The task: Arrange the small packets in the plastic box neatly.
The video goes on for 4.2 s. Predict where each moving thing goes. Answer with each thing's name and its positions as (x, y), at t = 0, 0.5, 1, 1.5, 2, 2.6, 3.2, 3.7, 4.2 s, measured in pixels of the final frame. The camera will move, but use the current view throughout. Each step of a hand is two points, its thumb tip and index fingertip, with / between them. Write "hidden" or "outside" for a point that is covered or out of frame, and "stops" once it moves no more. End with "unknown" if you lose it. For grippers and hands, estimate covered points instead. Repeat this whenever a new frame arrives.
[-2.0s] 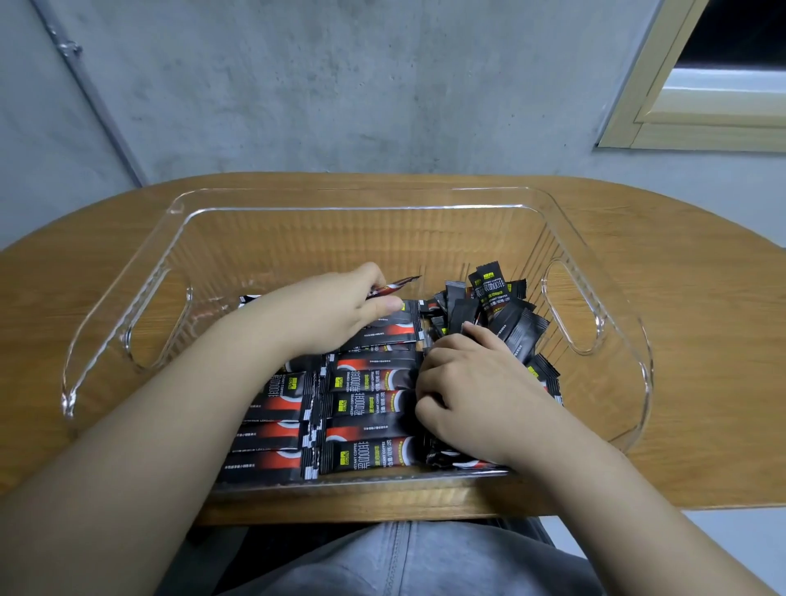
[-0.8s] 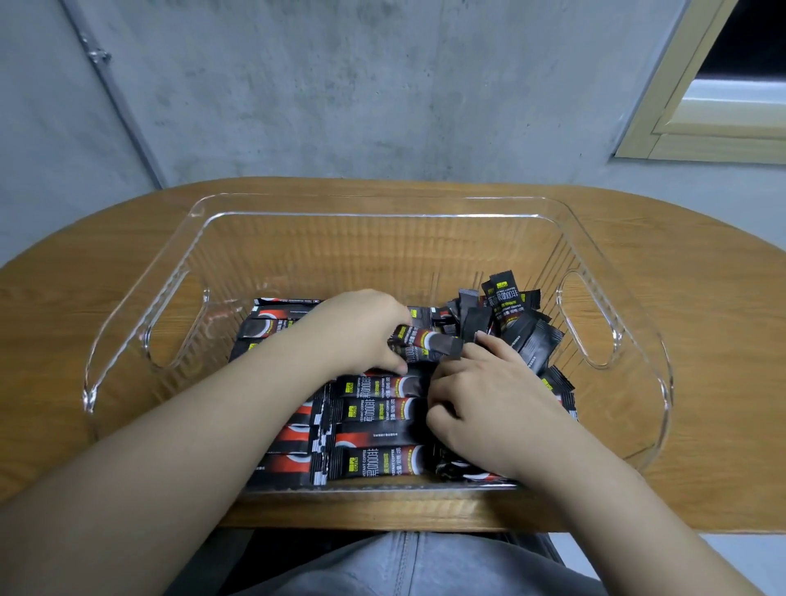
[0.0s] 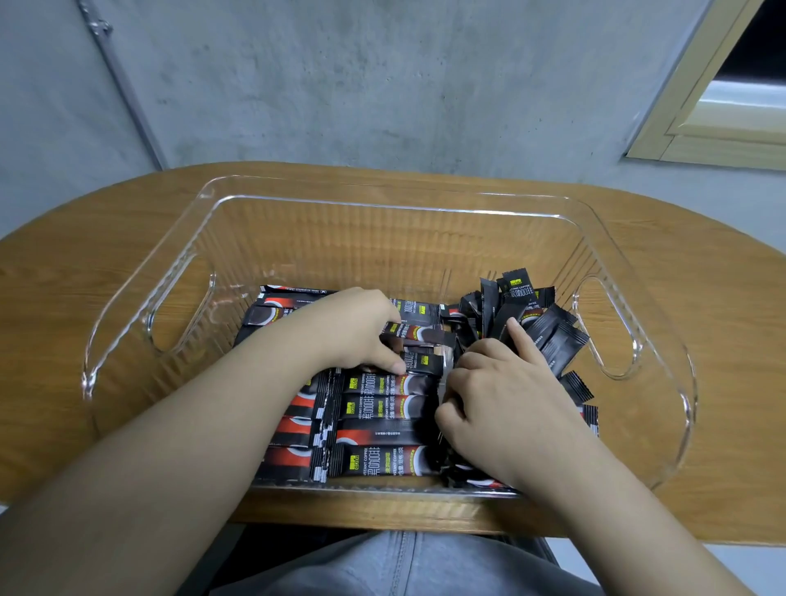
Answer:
black coffee packet with yellow logo: (382, 407) (382, 407) (382, 407) (382, 407) (382, 407) (382, 407) (382, 407) (382, 407) (395, 419)
black coffee packet with yellow logo: (384, 385) (384, 385) (384, 385) (409, 372) (408, 381) (407, 392) (402, 383) stops
black coffee packet with yellow logo: (407, 361) (400, 361) (413, 358) (422, 356) stops
left hand: (413, 361)/(400, 324) (399, 339)/(400, 310) (426, 338)/(396, 328) (417, 380)/(397, 365) (413, 400)/(394, 372) (415, 391)/(414, 367) (411, 367)/(401, 374) (407, 355)/(407, 357) (398, 392)/(405, 365)
right hand: (447, 394)/(465, 411) (454, 396)/(444, 389) (451, 396)/(449, 394) (449, 396)/(447, 392) (448, 396)/(449, 395) (450, 393)/(468, 413) (448, 394)/(466, 411) (448, 391)/(459, 404) (451, 390)/(467, 408)

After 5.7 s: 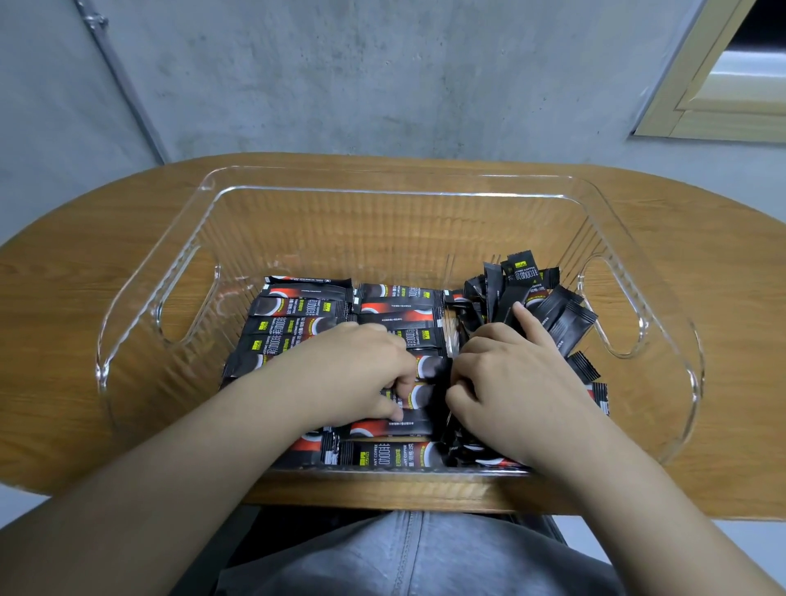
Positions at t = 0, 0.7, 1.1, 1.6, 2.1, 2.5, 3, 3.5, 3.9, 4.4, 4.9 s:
black coffee packet with yellow logo: (393, 455) (393, 455) (410, 452) (404, 449) (405, 446) (403, 442) (396, 454) stops
black and red coffee packet: (393, 425) (411, 419) hidden hidden hidden hidden (402, 418) (397, 429) stops
left hand: (418, 408)/(416, 389) (429, 423)/(424, 406) (427, 447)/(420, 423) (411, 430)/(399, 427) (432, 454)/(423, 419) (438, 456)/(423, 419) (421, 397)/(422, 394) (415, 369)/(428, 339) (408, 364)/(420, 343) (418, 391)/(403, 385) (418, 362)/(428, 333)
right hand: (455, 376)/(470, 390) (457, 374)/(469, 388) (455, 375)/(469, 390) (457, 373)/(476, 395) (458, 380)/(464, 396) (464, 391)/(452, 400) (464, 389)/(446, 392) stops

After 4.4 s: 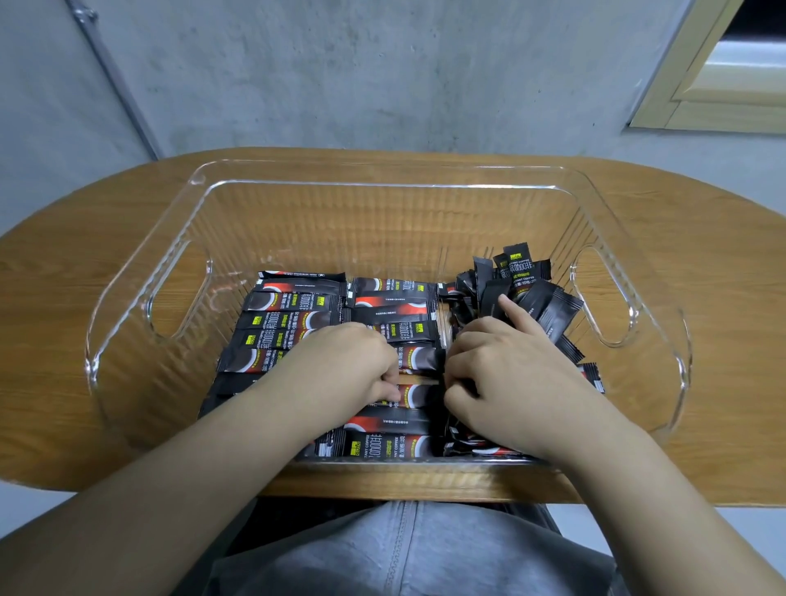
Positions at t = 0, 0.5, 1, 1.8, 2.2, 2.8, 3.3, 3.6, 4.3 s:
black coffee packet with yellow logo: (405, 359) (407, 359) (409, 366) (390, 368) stops
black and red coffee packet: (394, 304) (394, 304) (394, 304) (394, 304) (394, 304) (406, 304) (411, 314) stops
left hand: (410, 383)/(396, 378) (410, 354)/(421, 326) (416, 363)/(415, 337) (401, 335)/(405, 320) (402, 341)/(401, 331) (394, 310)/(400, 288) (400, 319)/(395, 310) (403, 322)/(397, 313) (391, 312)/(403, 307)

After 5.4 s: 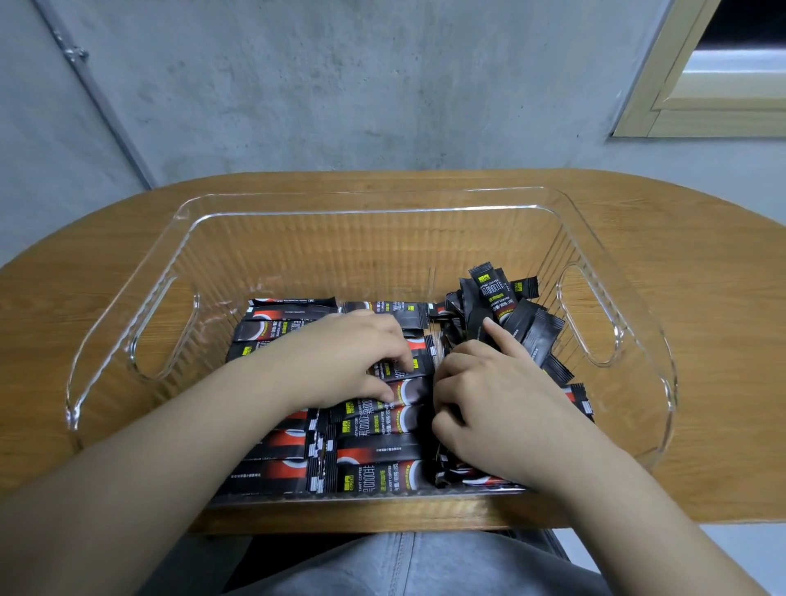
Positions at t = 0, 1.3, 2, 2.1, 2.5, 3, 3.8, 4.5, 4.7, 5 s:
black coffee packet with yellow logo: (494, 291) (494, 291) (494, 291) (494, 291) (501, 299) (423, 261) (399, 300) hidden hidden hidden
left hand: (403, 394)/(417, 363) (388, 327)/(397, 306) (383, 307)/(371, 318) (388, 306)/(378, 314) (490, 292)/(515, 281) (406, 251)/(396, 252) (360, 298)/(378, 299) (442, 298)/(474, 287) (457, 303)/(490, 289) (455, 302)/(473, 290)
right hand: (440, 408)/(428, 407) (438, 408)/(429, 406) (438, 405)/(430, 409) (439, 406)/(431, 410) (438, 407)/(437, 409) (438, 409)/(436, 409) (438, 405)/(445, 419) (438, 406)/(441, 412) (439, 407)/(441, 410) (438, 405)/(448, 419)

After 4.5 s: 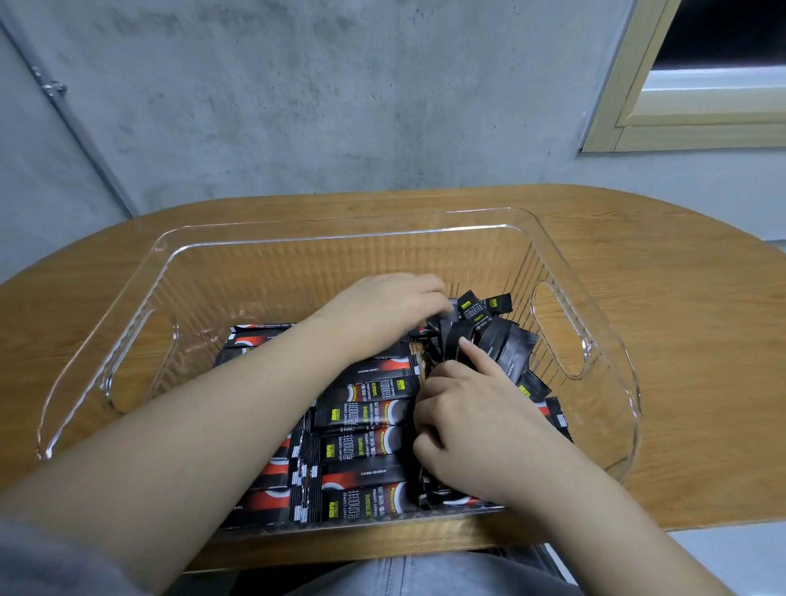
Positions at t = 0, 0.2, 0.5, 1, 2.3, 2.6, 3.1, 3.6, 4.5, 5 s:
black coffee packet with yellow logo: (362, 444) (362, 444) (362, 444) (362, 444) (362, 444) (362, 444) (390, 448) (361, 440) stops
black coffee packet with yellow logo: (364, 413) (364, 413) (364, 413) (364, 413) (391, 417) (394, 417) (399, 412) (367, 413) stops
black coffee stick packet: (448, 323) (444, 330) (440, 331) (391, 316) (361, 344) (361, 344) (361, 344) (361, 344) (361, 344) hidden
left hand: (422, 317)/(452, 304) (437, 321)/(468, 305) (434, 320)/(451, 307) (365, 305)/(371, 299) (357, 419)/(371, 429) (360, 423)/(365, 435) (406, 429)/(394, 414) (382, 430)/(373, 428) (366, 426)/(356, 432) (420, 329)/(436, 308)
right hand: (417, 426)/(424, 430) (419, 427)/(424, 429) (419, 425)/(432, 437) (424, 419)/(437, 437) (443, 418)/(458, 436) (442, 418)/(456, 432) (443, 419)/(459, 439) (410, 414)/(427, 435) (417, 454)/(438, 457) (413, 448)/(432, 453)

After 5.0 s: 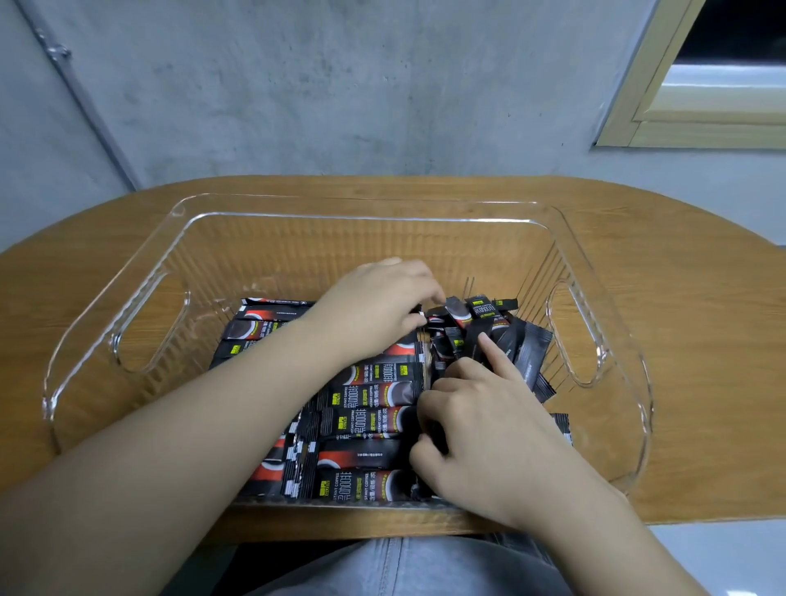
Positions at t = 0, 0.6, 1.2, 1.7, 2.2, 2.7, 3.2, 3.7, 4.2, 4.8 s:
black coffee stick packet: (459, 312) (435, 285) (380, 311) hidden hidden hidden hidden hidden hidden hidden
black coffee packet with yellow logo: (485, 311) (485, 311) (485, 311) (492, 314) (495, 310) (497, 299) (384, 332) (394, 334) hidden hidden
black coffee stick packet: (476, 307) (476, 307) (476, 307) (476, 307) (476, 307) (476, 307) (476, 307) (476, 307) (477, 306) (391, 300)
left hand: (429, 315)/(446, 295) (384, 270)/(390, 269) (327, 307)/(342, 310) (472, 306)/(491, 292) (455, 310)/(484, 292) (437, 287)/(448, 284) (358, 320)/(350, 323) (390, 343)/(390, 327) (457, 308)/(452, 295) (377, 293)/(371, 292)

